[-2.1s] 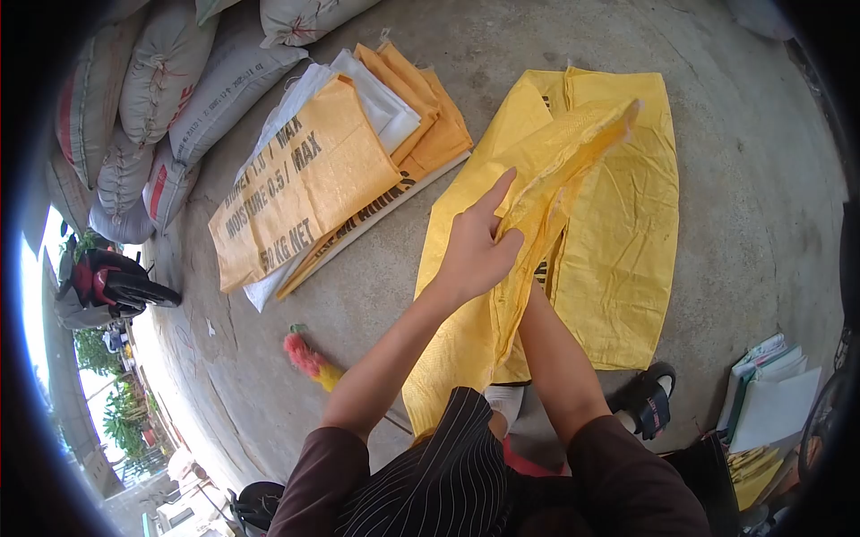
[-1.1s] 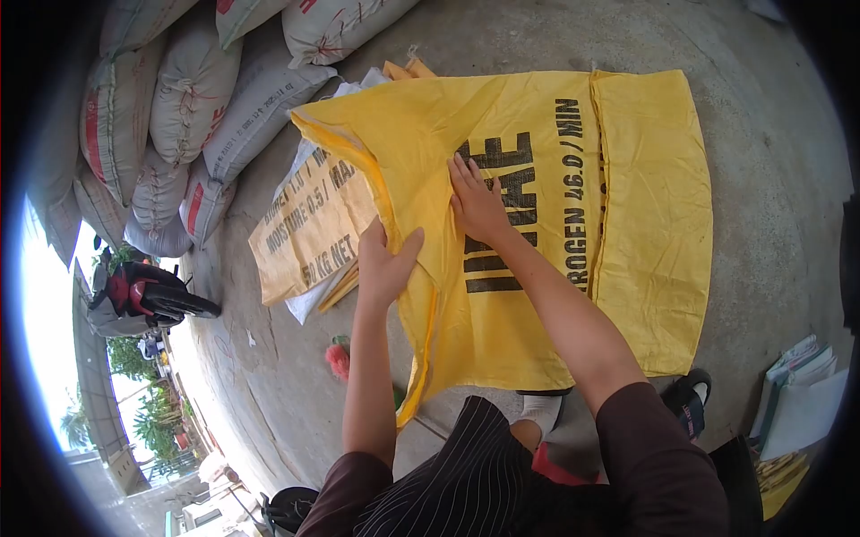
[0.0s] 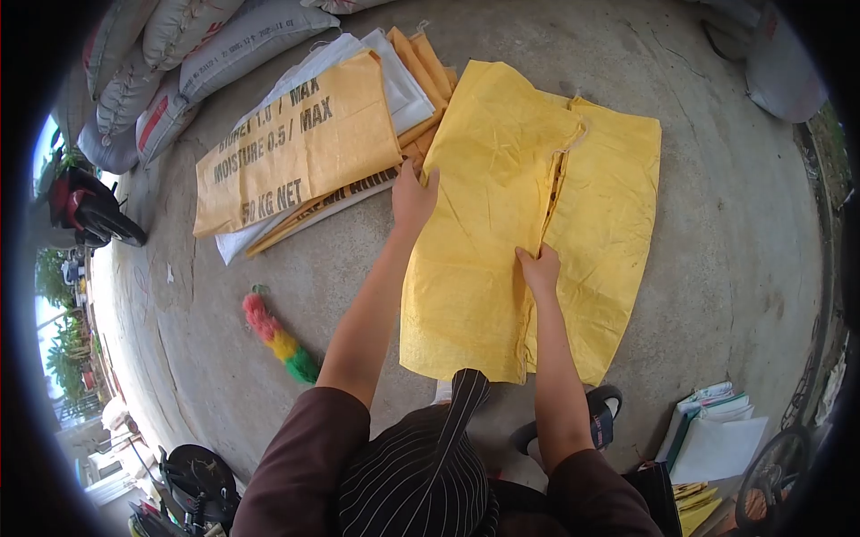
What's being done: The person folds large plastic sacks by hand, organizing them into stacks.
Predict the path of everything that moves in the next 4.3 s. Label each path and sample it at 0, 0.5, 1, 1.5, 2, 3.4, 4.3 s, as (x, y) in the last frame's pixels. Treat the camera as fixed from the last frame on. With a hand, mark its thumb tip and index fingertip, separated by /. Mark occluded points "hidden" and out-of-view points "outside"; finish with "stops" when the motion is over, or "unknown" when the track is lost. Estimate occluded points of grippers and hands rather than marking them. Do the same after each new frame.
yellow woven sack: (524, 228) (531, 227) (543, 235) (588, 248) (597, 267) (599, 267) (612, 252)
left hand: (436, 172)/(415, 160) (448, 178)/(432, 173) (439, 222)/(427, 217) (484, 207)/(479, 202) (480, 237)/(479, 205) (577, 301)/(579, 297) (478, 249)/(475, 246)
right hand: (518, 250)/(526, 248) (549, 274)/(568, 264) (613, 310)/(621, 318) (662, 338)/(659, 337) (660, 366)/(667, 359) (609, 303)/(602, 293) (660, 358)/(656, 355)

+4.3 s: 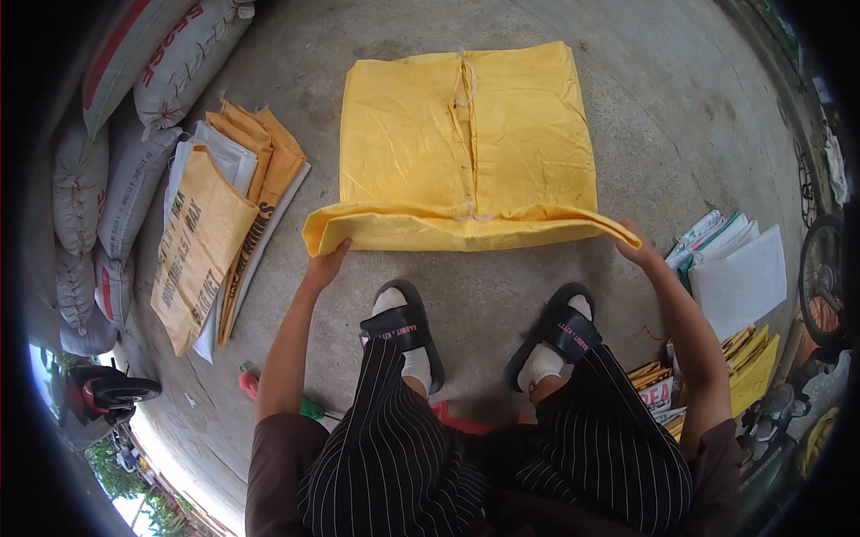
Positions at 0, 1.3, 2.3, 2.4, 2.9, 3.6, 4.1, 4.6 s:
yellow woven sack: (468, 161) (477, 217) (483, 220) (482, 220) (481, 272) (478, 268) (477, 232) (476, 234)
left hand: (346, 238)/(346, 236) (370, 188)/(347, 172) (345, 211)/(349, 199) (354, 198)/(357, 184) (369, 265)/(358, 266) (373, 264)/(362, 257) (455, 251)/(469, 217) (479, 248)/(470, 213)
right hand: (601, 229)/(597, 228) (587, 210)/(601, 184) (612, 226)/(612, 219) (609, 232)/(607, 226) (618, 240)/(613, 256) (595, 260)/(603, 258) (606, 219)/(608, 225) (586, 196)/(576, 201)

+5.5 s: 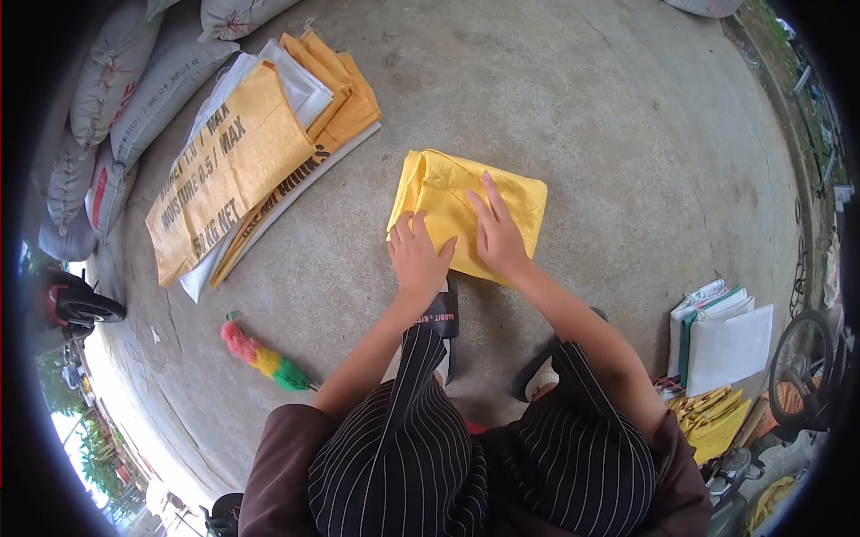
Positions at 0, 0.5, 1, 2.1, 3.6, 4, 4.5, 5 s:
yellow woven sack: (464, 215) (462, 208) (466, 214) (626, 362) stops
orange printed woven sack: (228, 172) (228, 172) (228, 172) (228, 172) (212, 178) (273, 192) (465, 209) (597, 394)
left hand: (456, 238)/(433, 225) (416, 214)/(396, 211) (427, 219)/(420, 207) (554, 312)/(556, 284) (278, 186)/(254, 164) (399, 212)/(382, 175) (449, 269)/(442, 245) (356, 93)/(537, 146)
right hand: (470, 230)/(467, 194) (480, 209)/(498, 170) (544, 218)/(562, 215) (628, 384)/(660, 385) (640, 339)/(670, 333) (637, 278)/(653, 254) (622, 245)/(623, 226) (675, 532)/(682, 536)

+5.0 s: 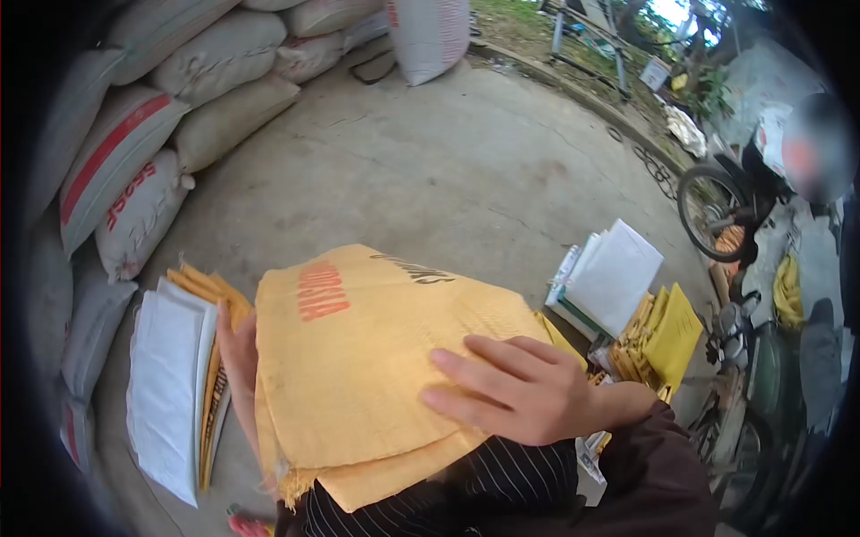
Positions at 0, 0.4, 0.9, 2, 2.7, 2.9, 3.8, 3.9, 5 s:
orange printed woven sack: (390, 369) (470, 368) (492, 234) (371, 297) (382, 270) (399, 267) (364, 300) (370, 297) (316, 335)
left hand: (223, 301)/(284, 288) (412, 324)/(428, 318) (450, 272)/(458, 271) (377, 366)/(349, 354) (396, 331)/(376, 327) (382, 333)/(386, 337) (201, 421)/(219, 411) (214, 413)/(232, 410) (213, 405)/(206, 377)
right hand: (479, 396)/(444, 385) (554, 407)/(541, 401) (558, 400)/(593, 315) (402, 397)/(404, 349) (483, 253)/(478, 257) (522, 263)/(516, 264) (559, 253)/(557, 249) (557, 234)/(554, 228) (292, 383)/(275, 353)

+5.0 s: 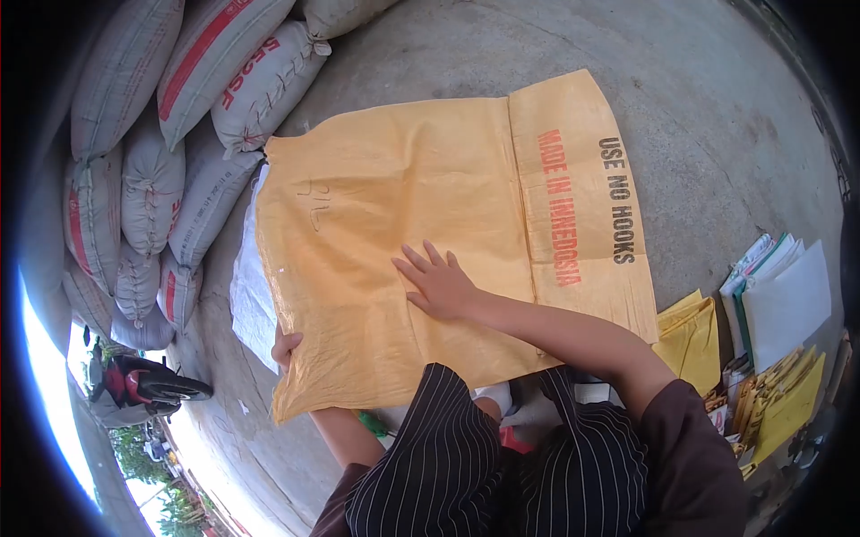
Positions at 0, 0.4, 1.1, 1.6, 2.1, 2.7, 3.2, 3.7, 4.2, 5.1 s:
orange printed woven sack: (457, 248) (450, 248) (448, 246) (498, 234) (507, 232) (505, 237) (509, 234) (519, 217) (517, 217) (522, 239)
left hand: (294, 333)/(297, 289) (291, 289)/(301, 292) (319, 250)/(321, 232) (458, 248)/(434, 202) (505, 269)/(498, 241) (414, 315)/(417, 290) (412, 295)/(412, 285) (416, 293)/(414, 304) (417, 211)/(404, 207) (375, 222)/(396, 228)
right hand: (411, 298)/(399, 257) (434, 337)/(418, 308) (403, 246)/(395, 208) (438, 155)/(431, 158) (473, 185)/(487, 168) (638, 278)/(622, 263) (636, 293)/(625, 277) (638, 267)/(646, 281) (621, 187)/(635, 176) (658, 208)/(650, 193)

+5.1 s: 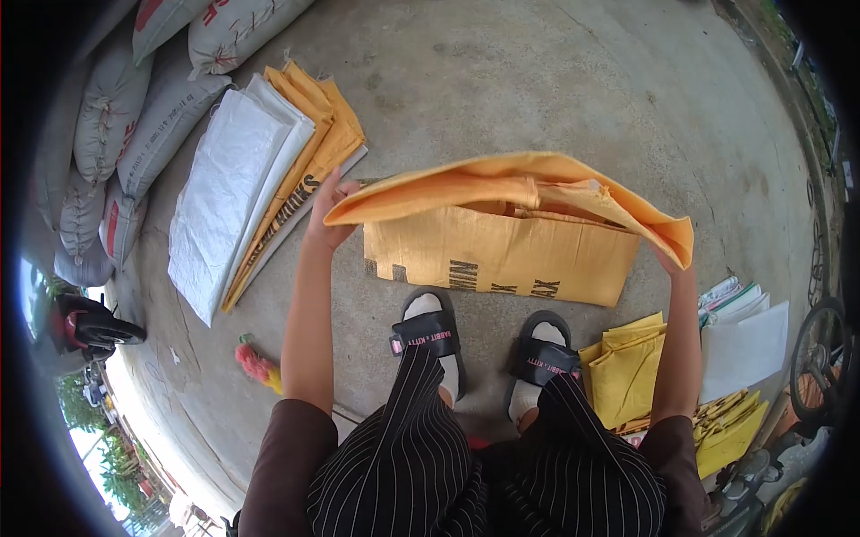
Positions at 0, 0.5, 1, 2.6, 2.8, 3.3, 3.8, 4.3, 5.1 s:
orange printed woven sack: (504, 226) (497, 247) (496, 246) (450, 224) (450, 224) (522, 240) (638, 362) (638, 366) (622, 381)
plain white woven sack: (228, 199) (228, 199) (228, 199) (228, 199) (228, 199) (228, 199) (228, 199) (228, 199) (305, 182)
left hand: (341, 174)/(363, 185) (376, 243)/(372, 232) (378, 238)/(358, 238) (482, 303)/(484, 273) (434, 288)/(420, 275) (443, 261)/(441, 251) (505, 354)/(514, 322) (393, 274)/(379, 244) (407, 227)/(397, 187)
right hand: (648, 227)/(642, 210) (611, 261)/(626, 238) (592, 280)/(614, 274) (425, 257)/(429, 253) (460, 264)/(460, 248) (578, 299)/(579, 282) (636, 413)/(649, 417) (632, 369)/(657, 364) (655, 237)/(659, 195)

